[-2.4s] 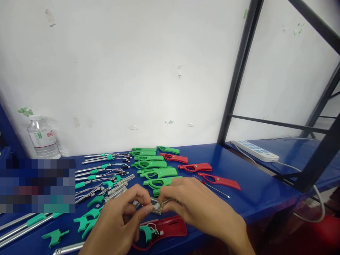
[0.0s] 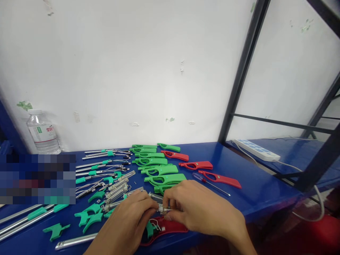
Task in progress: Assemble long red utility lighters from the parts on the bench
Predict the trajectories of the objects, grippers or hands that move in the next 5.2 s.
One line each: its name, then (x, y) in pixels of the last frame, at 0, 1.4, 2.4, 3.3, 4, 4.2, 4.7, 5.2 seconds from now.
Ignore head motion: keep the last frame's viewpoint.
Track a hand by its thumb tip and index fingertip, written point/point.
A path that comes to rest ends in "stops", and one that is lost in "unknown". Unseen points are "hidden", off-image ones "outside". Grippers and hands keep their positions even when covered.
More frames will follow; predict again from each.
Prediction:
clear lighter fuel tank: (165, 210) (163, 208) (163, 208) (162, 204) (162, 204) (163, 205) (168, 210) (169, 215)
left hand: (151, 207)/(157, 217) (151, 204)/(152, 217) (150, 204)/(153, 217) (149, 200)/(155, 209) (150, 202)/(151, 212) (151, 201)/(152, 212) (155, 215)/(161, 207) (149, 235)/(156, 227)
right hand: (168, 219)/(166, 215) (168, 212)/(170, 212) (168, 216)/(172, 211) (165, 212)/(168, 208) (166, 212)/(167, 208) (165, 212)/(168, 209) (169, 217)/(171, 214) (171, 221)/(171, 216)

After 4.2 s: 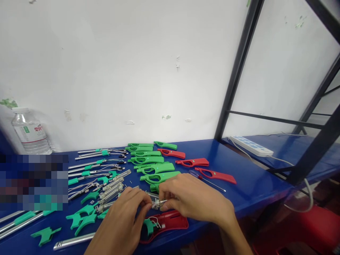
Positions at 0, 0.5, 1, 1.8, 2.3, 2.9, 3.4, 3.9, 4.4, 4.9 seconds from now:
clear lighter fuel tank: (159, 203) (164, 208) (165, 213) (165, 217) (171, 215) (171, 215) (171, 215) hidden hidden hidden
red lighter body with metal tube and green trigger: (163, 223) (163, 223) (163, 223) (163, 223) (163, 223) (163, 223) (163, 223) (156, 234) (158, 233) (167, 234)
red lighter shell half: (217, 176) (217, 176) (217, 176) (217, 176) (218, 175) (218, 174) (168, 208) (159, 224) (160, 224) (169, 225)
left hand: (146, 200)/(148, 211) (151, 213)/(157, 206) (145, 234)/(153, 226) (147, 231)/(154, 226) (146, 231)/(156, 223) (149, 231)/(156, 222) (126, 214)/(134, 202) (120, 226)/(134, 229) (118, 220)/(131, 228) (119, 234)/(133, 234)
right hand: (161, 210)/(164, 207) (165, 215)/(167, 212) (167, 219)/(167, 214) (173, 214)/(170, 226) (186, 178)/(182, 176) (222, 176)/(218, 172) (181, 220)/(173, 203) (163, 239)/(159, 220) (164, 241)/(158, 220) (176, 236)/(172, 221)

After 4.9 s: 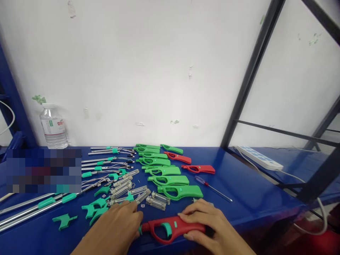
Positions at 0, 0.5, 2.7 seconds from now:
red lighter body with metal tube and green trigger: (173, 236) (183, 232) (190, 227)
red lighter shell half: (175, 227) (187, 223) (192, 221)
left hand: (127, 229)/(139, 231) (150, 217)/(166, 211) (157, 224)/(163, 226)

